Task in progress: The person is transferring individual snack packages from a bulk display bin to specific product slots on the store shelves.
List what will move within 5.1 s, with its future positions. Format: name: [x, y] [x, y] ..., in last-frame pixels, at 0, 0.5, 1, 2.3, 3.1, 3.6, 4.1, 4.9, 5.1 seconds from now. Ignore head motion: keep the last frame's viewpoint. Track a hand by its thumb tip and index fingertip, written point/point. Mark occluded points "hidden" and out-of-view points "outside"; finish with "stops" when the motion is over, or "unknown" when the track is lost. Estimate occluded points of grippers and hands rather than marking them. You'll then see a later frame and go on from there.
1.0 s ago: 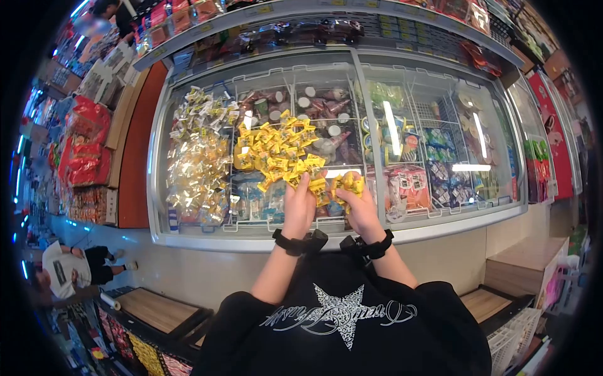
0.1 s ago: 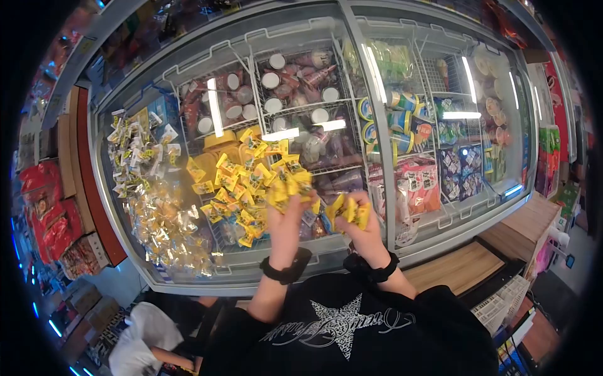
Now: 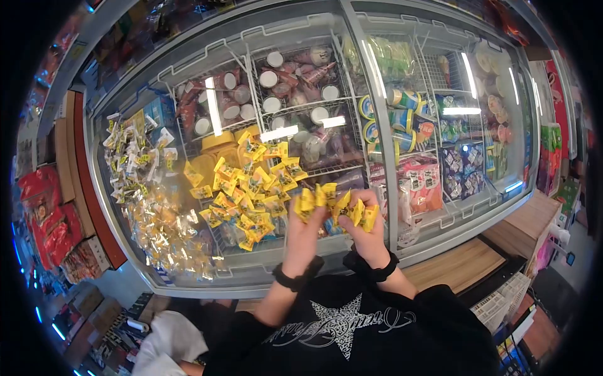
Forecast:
bunch of yellow snack packets: [336, 206] [334, 213] [355, 260] [207, 375] [169, 371] [167, 375] [178, 375] hidden hidden
left hand: [315, 204]/[309, 192] [324, 216]/[328, 198] [342, 263]/[342, 236] outside [171, 374]/[173, 373] outside [178, 375]/[182, 375] [195, 375]/[197, 375] [198, 369]/[202, 371]
right hand: [338, 220]/[349, 204] [335, 232]/[345, 216] [354, 279]/[364, 265] [209, 375]/[203, 370] [169, 371]/[168, 369] [167, 374]/[165, 372] outside/[176, 375] outside [195, 375]/outside

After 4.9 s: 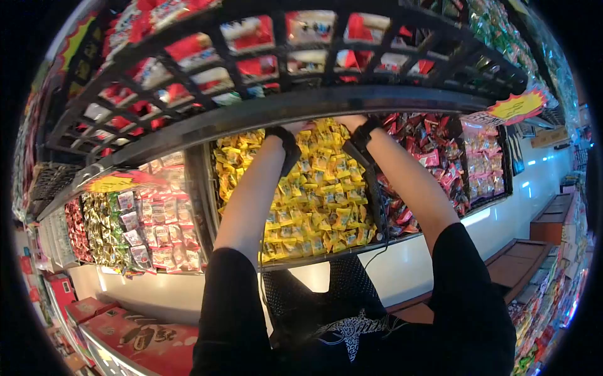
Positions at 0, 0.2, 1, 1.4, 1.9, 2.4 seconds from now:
left hand: [314, 106]/[313, 100] [316, 113]/[310, 101] [310, 115]/[297, 119] [307, 106]/[297, 98] [293, 102]/[284, 86] [255, 107]/[246, 92]
right hand: [317, 104]/[313, 97] [317, 103]/[315, 91] [333, 106]/[330, 98] [335, 125]/[336, 119] [327, 108]/[327, 104] [328, 110]/[330, 106]

